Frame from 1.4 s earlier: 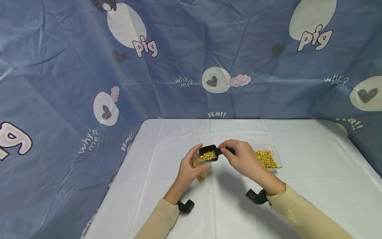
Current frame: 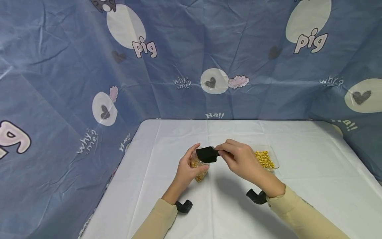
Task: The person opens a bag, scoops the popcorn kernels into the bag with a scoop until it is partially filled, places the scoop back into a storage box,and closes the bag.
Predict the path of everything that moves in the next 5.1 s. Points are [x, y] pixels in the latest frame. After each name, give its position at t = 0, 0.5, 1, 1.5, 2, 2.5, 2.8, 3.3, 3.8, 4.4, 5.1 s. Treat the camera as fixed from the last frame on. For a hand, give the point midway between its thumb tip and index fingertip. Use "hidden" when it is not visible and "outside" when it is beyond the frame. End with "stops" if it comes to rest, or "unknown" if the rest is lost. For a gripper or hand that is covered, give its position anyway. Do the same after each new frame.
black scoop: [212, 154] [228, 148] [254, 144] [255, 150] [267, 151] [273, 156] [268, 156] [263, 150] [259, 154] [260, 155] [262, 159]
right hand: [214, 152] [231, 144] [254, 141] [253, 147] [266, 149] [276, 154] [266, 152] [262, 146] [257, 151] [258, 154] [259, 147]

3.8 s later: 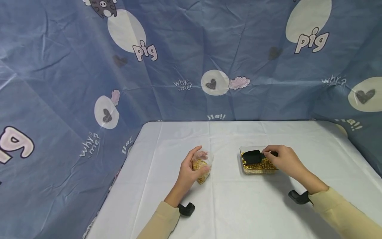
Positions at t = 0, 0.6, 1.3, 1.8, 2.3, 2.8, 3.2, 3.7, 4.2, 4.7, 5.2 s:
small clear bag of popcorn kernels: [202, 167] [203, 167] [202, 168] [202, 169] [202, 169] [202, 169] [201, 170] [202, 170] [207, 172] [213, 174] [212, 174]
left hand: [201, 157] [201, 156] [200, 154] [194, 147] [195, 150] [198, 154] [197, 155] [196, 157] [196, 160] [200, 165] [202, 166]
right hand: [259, 152] [260, 155] [260, 148] [247, 148] [227, 156] [205, 168] [200, 175] [208, 171] [215, 165] [221, 164] [223, 157]

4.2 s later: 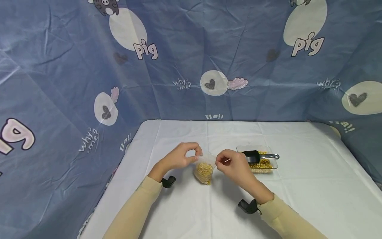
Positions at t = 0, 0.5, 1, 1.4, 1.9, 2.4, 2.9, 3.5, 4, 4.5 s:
small clear bag of popcorn kernels: [205, 169] [210, 172] [210, 172] [209, 172] [209, 172] [212, 167] [212, 168] stops
left hand: [194, 158] [198, 163] [200, 164] [201, 164] [198, 164] [201, 158] [200, 153] [202, 153] [203, 156] [205, 160]
right hand: [213, 163] [219, 162] [221, 156] [215, 161] [216, 160] [219, 155] [218, 153] [214, 154] [212, 156] [209, 160]

